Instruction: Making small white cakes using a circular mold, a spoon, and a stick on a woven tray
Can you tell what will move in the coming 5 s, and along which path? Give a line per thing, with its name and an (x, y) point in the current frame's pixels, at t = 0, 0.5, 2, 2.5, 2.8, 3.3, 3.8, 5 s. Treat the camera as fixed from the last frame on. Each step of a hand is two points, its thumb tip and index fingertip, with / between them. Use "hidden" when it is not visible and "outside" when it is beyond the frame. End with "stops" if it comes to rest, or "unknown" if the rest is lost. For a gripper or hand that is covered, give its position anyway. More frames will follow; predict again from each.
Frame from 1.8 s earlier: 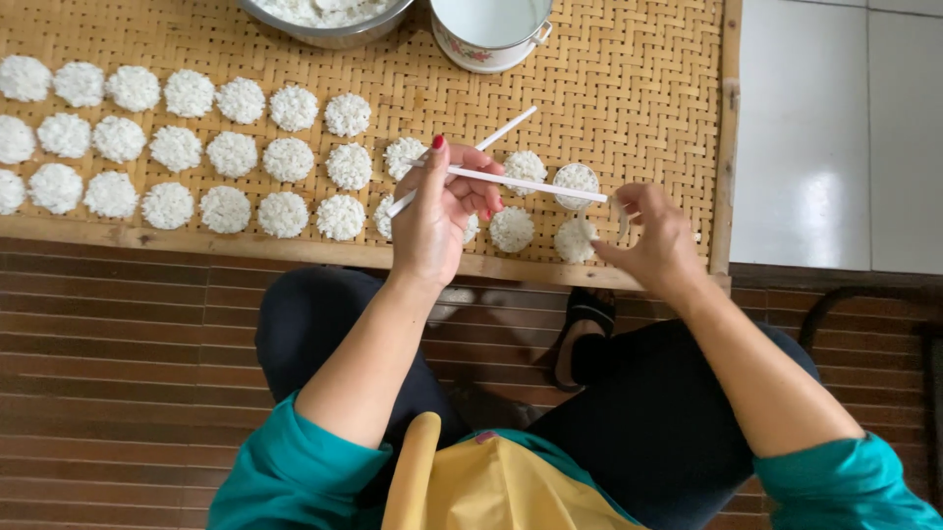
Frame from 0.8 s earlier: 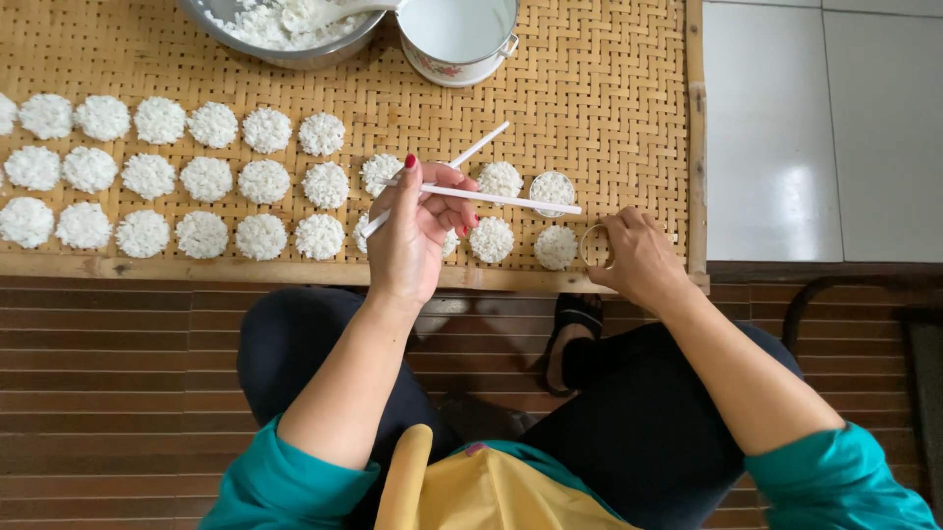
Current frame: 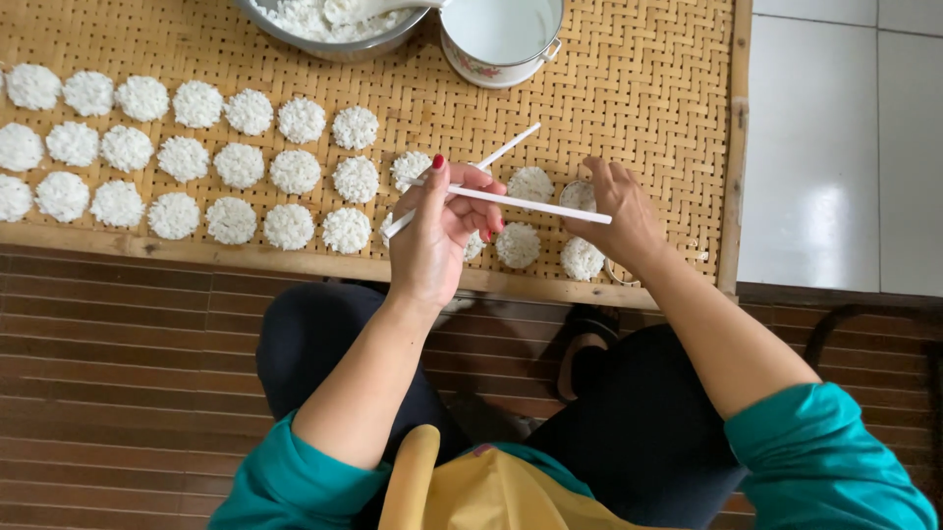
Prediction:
small ring mold: (581, 200) (580, 199) (636, 215) (604, 245) stops
white stick: (528, 205) (523, 202) (452, 156) (188, 29) (181, 40) (174, 42) (185, 43) (193, 28)
white stick: (466, 177) (463, 176) (401, 151) (201, 26) (161, 35) (139, 40) (149, 38) (167, 12)
white plastic rice spoon: (368, 7) (368, 7) (368, 7) (368, 7) (334, 47) outside (282, 23) (334, 48)
steel bowl of rice: (336, 19) (336, 19) (336, 19) (336, 19) outside outside outside (307, 1)
left hand: (437, 161)/(486, 179) (435, 161)/(483, 178) (373, 148)/(427, 146) (237, 42)/(233, 17) (222, 56)/(214, 42) (217, 56)/(215, 58) (229, 58)/(227, 63) (226, 32)/(219, 16)
right hand: (574, 218)/(588, 163) (567, 220)/(584, 169) (618, 200)/(639, 161) (465, 80)/(447, 42) (415, 53)/(395, 33) outside (340, 36)/(339, 35) (389, 67)/(381, 58)

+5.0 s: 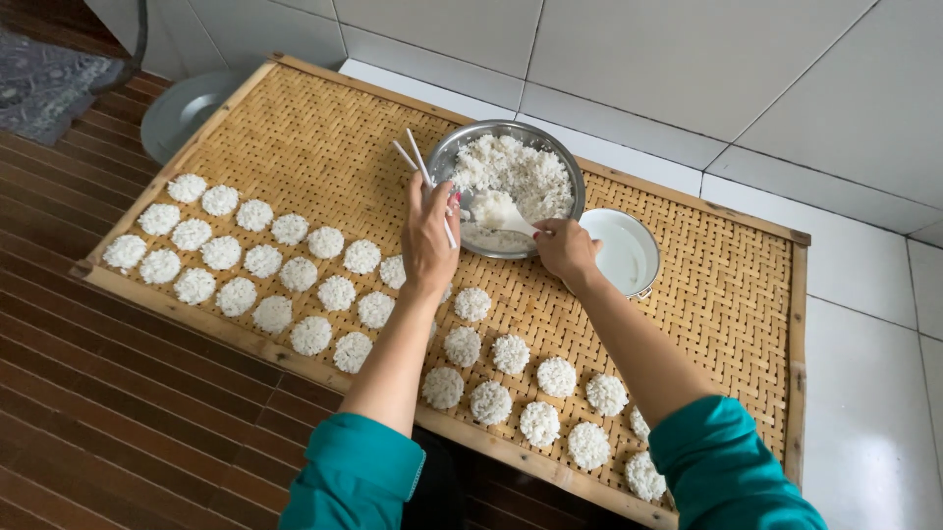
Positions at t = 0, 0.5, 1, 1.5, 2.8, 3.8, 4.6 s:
white stick: (432, 188) (508, 236) (648, 419) (668, 493) (684, 507) (679, 516) (581, 430)
white stick: (421, 177) (521, 233) (660, 426) (683, 498) (703, 509) (702, 514) (610, 423)
white plastic rice spoon: (504, 216) (585, 247) (749, 443) (743, 480) (773, 478) (776, 498) (646, 286)
left hand: (451, 196)/(450, 185) (531, 237)/(543, 232) (663, 429)/(675, 432) (683, 505)/(696, 514) (701, 520)/(712, 528) outside (593, 446)/(617, 436)
right hand: (537, 237)/(531, 229) (622, 281)/(618, 266) (792, 495)/(789, 472) (793, 523)/(781, 499) outside/(820, 525) outside (681, 336)/(670, 312)

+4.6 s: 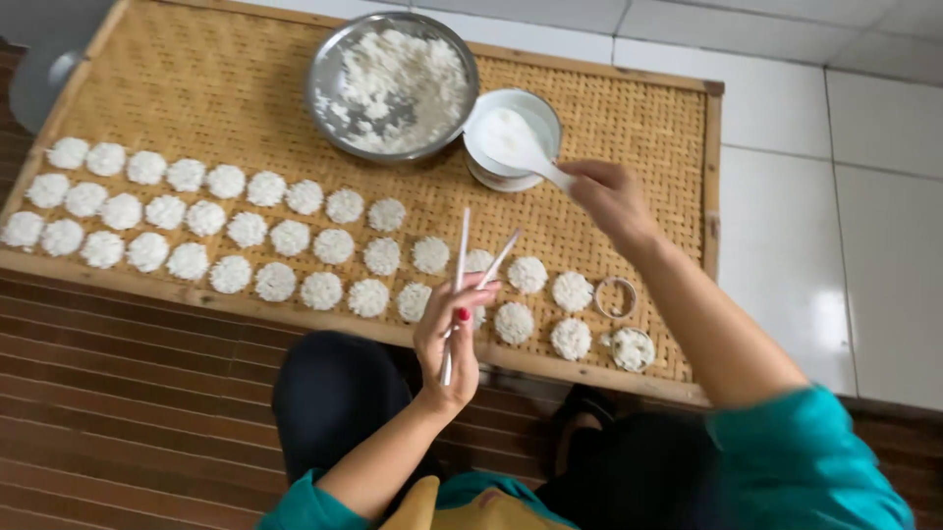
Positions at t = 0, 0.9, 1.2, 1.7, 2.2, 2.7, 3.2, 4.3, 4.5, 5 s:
white stick: (455, 296) (266, 86) (229, 110) (267, 125) (335, 152) (403, 203) (566, 382) (550, 357) stops
white stick: (482, 283) (234, 95) (251, 92) (292, 109) (356, 138) (696, 250) (683, 385) (729, 292) (712, 295) (654, 263)
white plastic rice spoon: (520, 146) (478, 139) stops
steel bowl of rice: (392, 87) (370, 67) (375, 76) (400, 84) (463, 108) (470, 132) stops
white floral enamel pot: (511, 140) (497, 127) (525, 137) (624, 151) (630, 148) (619, 140) stops
left hand: (465, 307)/(495, 293) (298, 99)/(295, 88) (297, 116)/(286, 116) (323, 125)/(316, 127) (392, 152)/(384, 157) (420, 216)/(437, 205) (580, 443)/(597, 388) (560, 361)/(559, 355) (559, 367)/(554, 361) (552, 357)/(551, 356)
right hand: (566, 190)/(555, 170) (534, 146)/(539, 152) (563, 156)/(561, 166) (667, 171)/(659, 174) (679, 165)/(673, 175) (693, 251)/(686, 235) (664, 357)/(659, 354) (729, 280)/(745, 246) (725, 290)/(707, 279) (653, 264)/(636, 266)

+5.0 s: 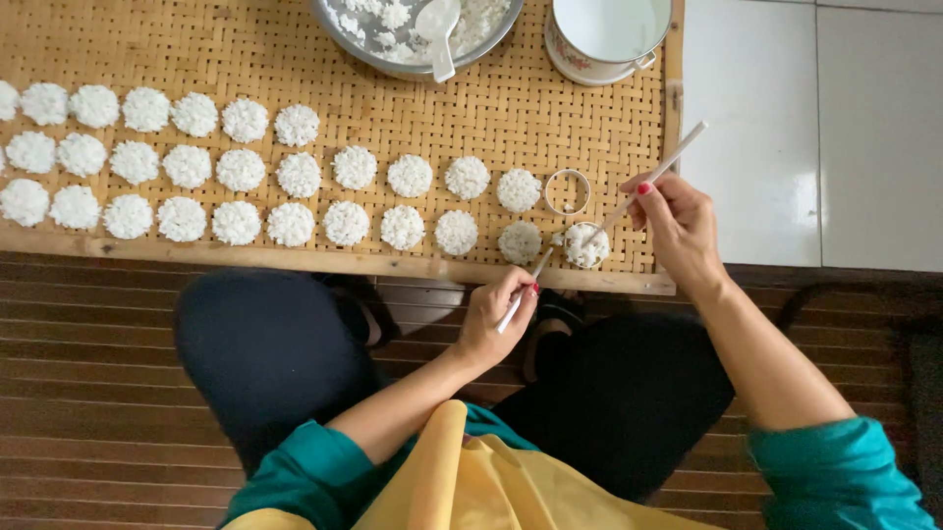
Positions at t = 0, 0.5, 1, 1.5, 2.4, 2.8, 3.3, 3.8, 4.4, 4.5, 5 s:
white stick: (525, 290) (526, 286) (531, 289) (530, 284) (545, 253) (551, 243) (553, 280) (534, 276) (546, 278) (556, 282) (550, 266)
white stick: (644, 184) (619, 185) (630, 186) (628, 194) (662, 186) (651, 183) (669, 200) (638, 196) (661, 196) (668, 201) (643, 200)
left hand: (531, 290)/(531, 288) (535, 284)/(535, 284) (540, 287)/(540, 289) (539, 282)/(541, 283) (551, 252)/(555, 252) (558, 240)/(560, 241) (564, 277)/(565, 276) (540, 274)/(542, 276) (554, 277)/(557, 277) (567, 281)/(567, 281) (556, 262)/(556, 266)
right hand: (643, 185)/(624, 188) (625, 185)/(608, 189) (630, 187)/(619, 186) (635, 193)/(622, 192) (660, 183)/(647, 182) (649, 183)/(639, 181) (666, 201)/(653, 202) (635, 198)/(622, 196) (653, 196)/(641, 197) (662, 203)/(649, 202) (644, 200)/(630, 199)

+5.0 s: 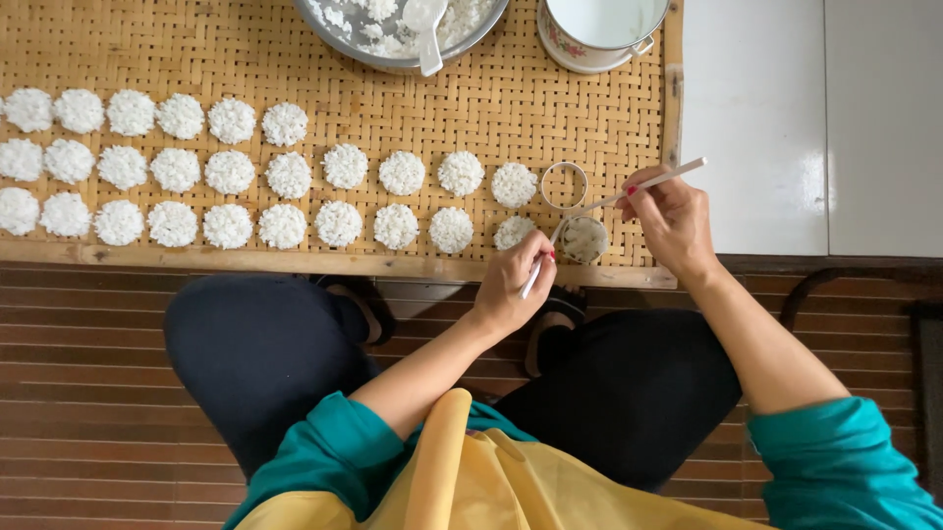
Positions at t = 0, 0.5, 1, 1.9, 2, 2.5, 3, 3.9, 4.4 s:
white stick: (542, 259) (540, 255) (544, 271) (547, 277) (545, 279) (544, 299) (542, 289) stops
white stick: (637, 188) (646, 184) (665, 186) (665, 191) (667, 193) (658, 199) (660, 200) (652, 203) (663, 199)
left hand: (548, 255)/(548, 259) (547, 252)/(547, 254) (552, 264)/(554, 266) (556, 271)/(556, 273) (553, 272)/(554, 273) (553, 295)/(556, 296) (549, 288)/(553, 288) stops
right hand: (637, 188)/(623, 187) (645, 185)/(633, 185) (657, 186)/(646, 188) (657, 194)/(646, 196) (659, 191)/(646, 194) (659, 198)/(644, 202) (656, 201)/(642, 201) (643, 207)/(628, 208) (657, 198)/(645, 201)

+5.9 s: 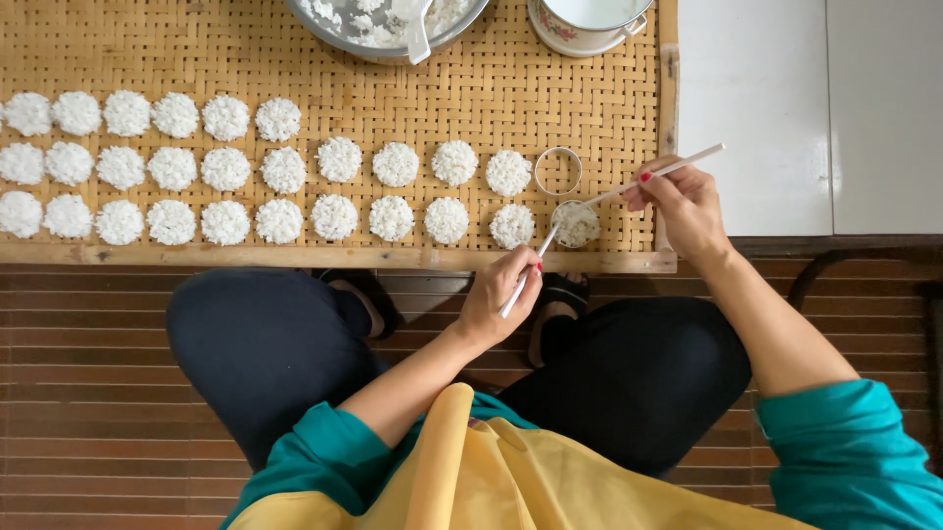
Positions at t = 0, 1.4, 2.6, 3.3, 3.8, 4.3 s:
white stick: (651, 177) (678, 180) (653, 190) (653, 186) (652, 175) (653, 176)
right hand: (646, 173)/(637, 174) (674, 175)/(666, 180) (651, 186)/(644, 187) (645, 185)/(640, 186) (637, 178)/(628, 182) (637, 176)/(628, 180)

